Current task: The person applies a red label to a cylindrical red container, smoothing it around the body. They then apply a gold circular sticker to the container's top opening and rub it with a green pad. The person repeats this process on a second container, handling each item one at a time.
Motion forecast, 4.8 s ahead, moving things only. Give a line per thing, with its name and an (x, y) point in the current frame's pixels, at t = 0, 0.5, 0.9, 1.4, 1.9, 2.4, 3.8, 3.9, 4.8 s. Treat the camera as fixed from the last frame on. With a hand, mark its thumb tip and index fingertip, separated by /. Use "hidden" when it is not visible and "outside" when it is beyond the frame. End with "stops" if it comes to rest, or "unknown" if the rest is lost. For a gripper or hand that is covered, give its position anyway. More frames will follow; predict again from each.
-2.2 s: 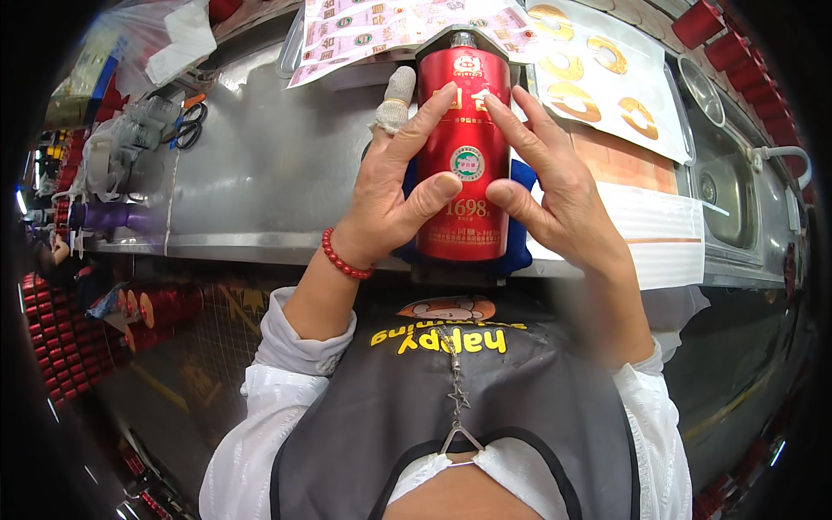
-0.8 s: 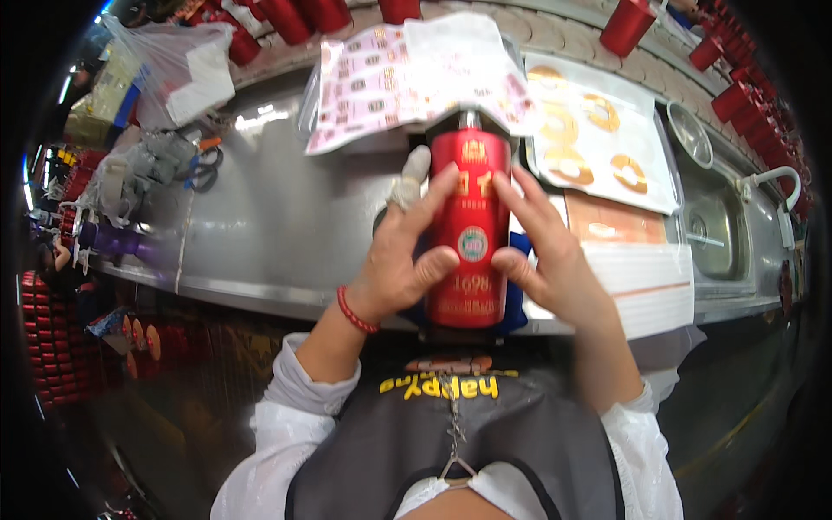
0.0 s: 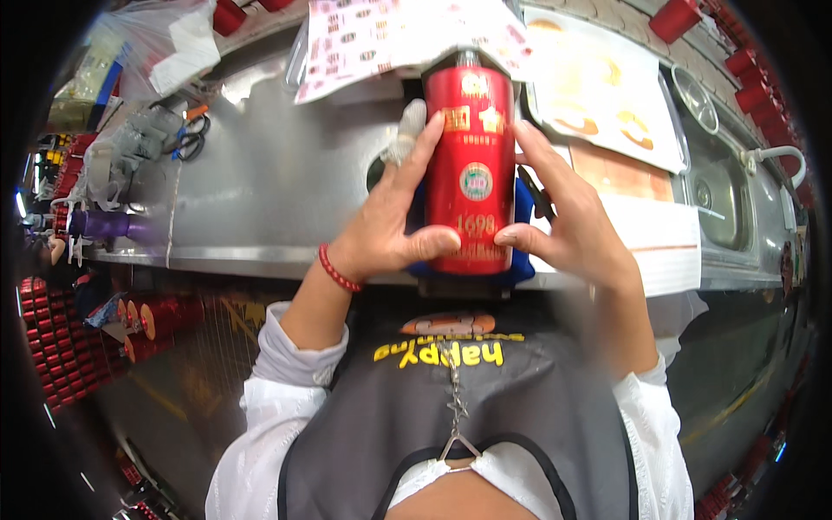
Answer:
red bottle with gold lettering: (469, 166) (469, 162) (469, 162) (469, 162) (474, 157) (473, 170) (479, 182) (481, 178) (468, 165)
dark green scraper: (377, 173) (369, 170) (363, 168) (357, 166) (444, 202) (414, 210) (365, 174) stops
dark green scraper: (536, 192) (519, 72) (488, 178) (552, 113) (514, 205) (536, 217) hidden hidden (615, 277)
thin gold strip: (660, 247) (660, 247) (660, 247) (660, 247) (660, 247) (660, 247) (660, 247) (660, 247) (591, 278)
left hand: (460, 252)/(434, 119) (475, 221)/(487, 144) (407, 129)/(403, 97) (369, 160)/(352, 144) (430, 184)/(418, 160) (429, 197)/(416, 174) (483, 295)/(503, 266) (478, 293)/(499, 270) (519, 333)/(530, 234)
right hand: (500, 232)/(514, 122) (512, 72)/(517, 56) (491, 186)/(480, 167) (537, 105)/(541, 88) (525, 189)/(532, 153) (528, 206)/(533, 169) (630, 275)/(622, 243) (648, 271)/(637, 240) (573, 312)/(580, 302)

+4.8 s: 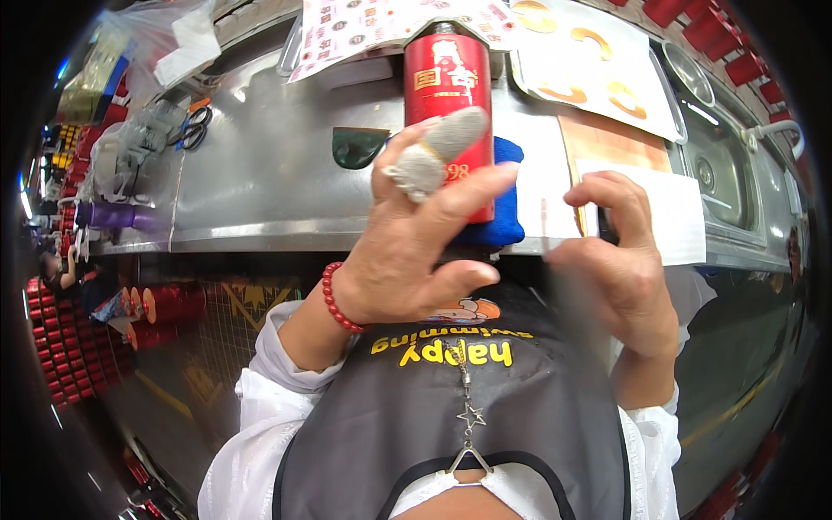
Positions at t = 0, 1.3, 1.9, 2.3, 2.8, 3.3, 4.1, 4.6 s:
thin gold strip: (577, 221) (440, 215) (441, 216) (442, 215) (443, 216) (455, 214) (466, 215) (477, 215)
left hand: (502, 281)/(505, 173) (415, 215)/(408, 223) (418, 219)/(409, 224) (417, 216)/(410, 223) (416, 213)/(415, 220) (380, 221)/(383, 203) (432, 253)/(452, 241) (433, 242)/(449, 246)
right hand: (565, 267)/(570, 253) (474, 218)/(496, 215) (476, 218)/(498, 215) (477, 219)/(497, 214) (481, 215)/(507, 214) (485, 216)/(514, 216) (503, 194)/(506, 219) (508, 222)/(528, 224)

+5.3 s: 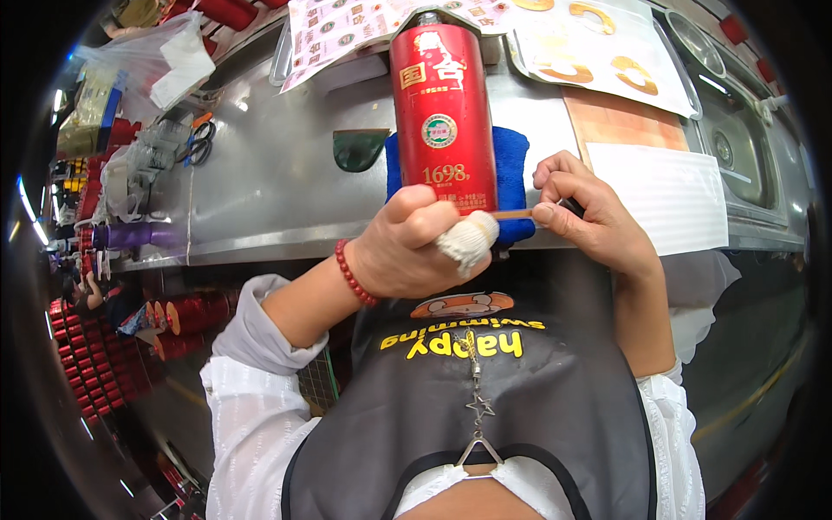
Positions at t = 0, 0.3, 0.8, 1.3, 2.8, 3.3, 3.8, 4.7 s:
dark green scraper: (569, 207) (568, 207) (576, 208) (565, 206) (545, 204) (535, 221) (530, 219) (528, 222)
thin gold strip: (510, 214) (490, 216) (504, 214) (509, 213) hidden (467, 217) (464, 218) (480, 216)
left hand: (454, 234)/(475, 242) (432, 250)/(449, 248) (447, 240)/(467, 247) (455, 241)/(475, 242) (472, 244)/(498, 247) (436, 213)/(396, 150) (455, 213)/(413, 140) (429, 206)/(412, 142)
right hand: (534, 214)/(552, 217) (532, 216)/(555, 219) (539, 218)/(560, 222) (529, 213)/(548, 219) (510, 213)/(526, 211) (497, 227)/(497, 172) (502, 238)/(478, 215) (503, 244)/(475, 226)

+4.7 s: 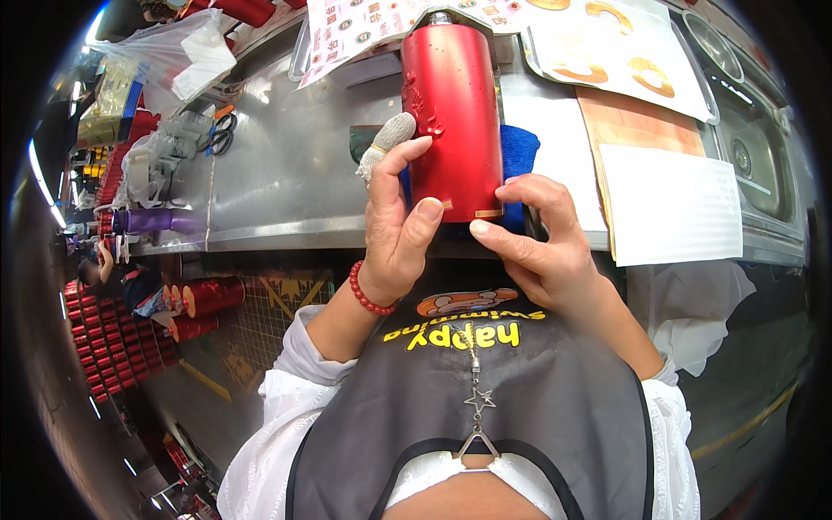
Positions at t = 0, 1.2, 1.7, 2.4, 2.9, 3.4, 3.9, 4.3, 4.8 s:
thin gold strip: (486, 213) (456, 216) (460, 215) (471, 216) (469, 216) (469, 216) (467, 215) (475, 215) (465, 215)
left hand: (435, 201)/(422, 138) (410, 217)/(405, 183) (430, 232)/(426, 199) (419, 235)/(437, 209) (423, 235)/(434, 209) (432, 239)/(434, 210) (442, 227)/(431, 209) (450, 217)/(432, 224) (442, 210)/(423, 215)
right hand: (510, 242)/(480, 222) (488, 220)/(489, 165) (485, 218)/(479, 167) (485, 219)/(477, 167) (486, 220)/(477, 167) (485, 221)/(478, 166) (484, 220)/(479, 167) (484, 221)/(475, 169) (499, 231)/(481, 206)

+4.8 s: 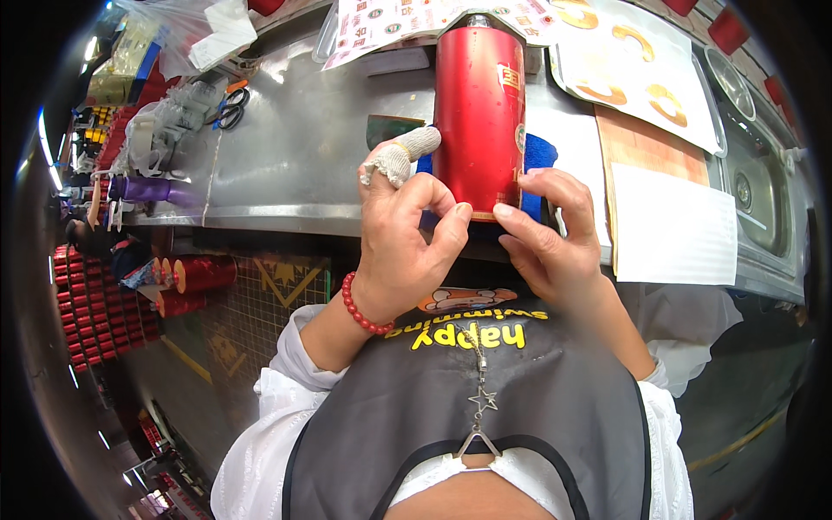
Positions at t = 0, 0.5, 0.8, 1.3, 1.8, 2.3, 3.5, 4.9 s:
red bottle with gold lettering: (480, 121) (462, 122) (457, 122) (465, 123) (462, 121) (462, 122) (459, 121) (468, 123)
left hand: (460, 208)/(440, 211) (427, 201)/(426, 191) (438, 221)/(422, 176) (442, 229)/(425, 211) (459, 214)/(442, 143) (465, 208)/(442, 125) (438, 202)/(426, 136) (501, 249)/(537, 223)
right hand: (511, 235)/(500, 208) (503, 238)/(476, 214) (515, 236)/(491, 195) (516, 226)/(507, 173) (522, 219)/(515, 169) (526, 220)/(501, 184) (527, 230)/(494, 198) (577, 207)/(591, 156)

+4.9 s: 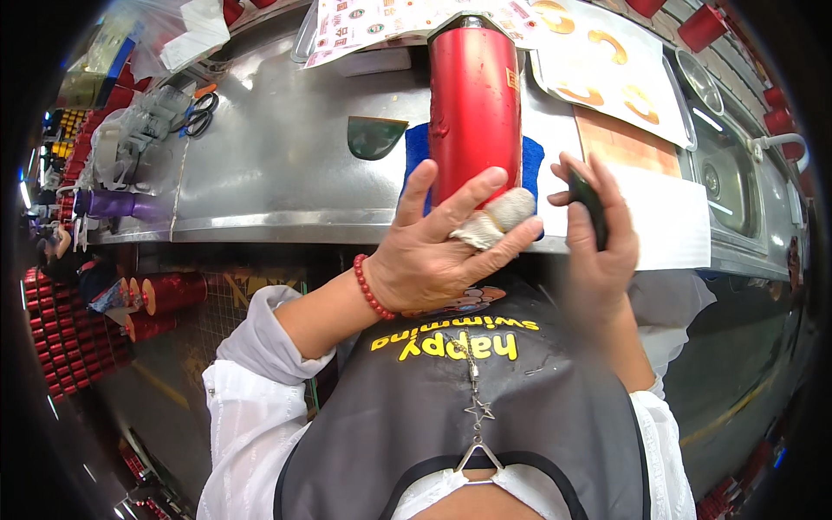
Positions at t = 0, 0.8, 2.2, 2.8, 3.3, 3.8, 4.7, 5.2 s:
red bottle with gold lettering: (476, 120) (466, 124) (174, 329) (163, 327) (147, 323) (151, 336) stops
dark green scraper: (373, 136) (373, 136) (373, 136) (373, 136) (373, 136) (373, 136) (306, 126) (258, 142)
dark green scraper: (586, 205) (517, 222) (382, 233) hidden hidden hidden hidden hidden
plain red bottle: hidden hidden hidden hidden outside outside outside (297, 132)
left hand: (498, 248)/(534, 220) (470, 217)/(441, 143) (113, 349)/(117, 331) (135, 322)/(139, 333) (140, 324)/(143, 344) (186, 251)/(182, 239) (321, 141)/(305, 115) (296, 181)/(251, 149)
right hand: (571, 202)/(584, 153) (517, 203)/(516, 185) (379, 269)/(355, 186) (398, 179)/(375, 135) outside outside unknown

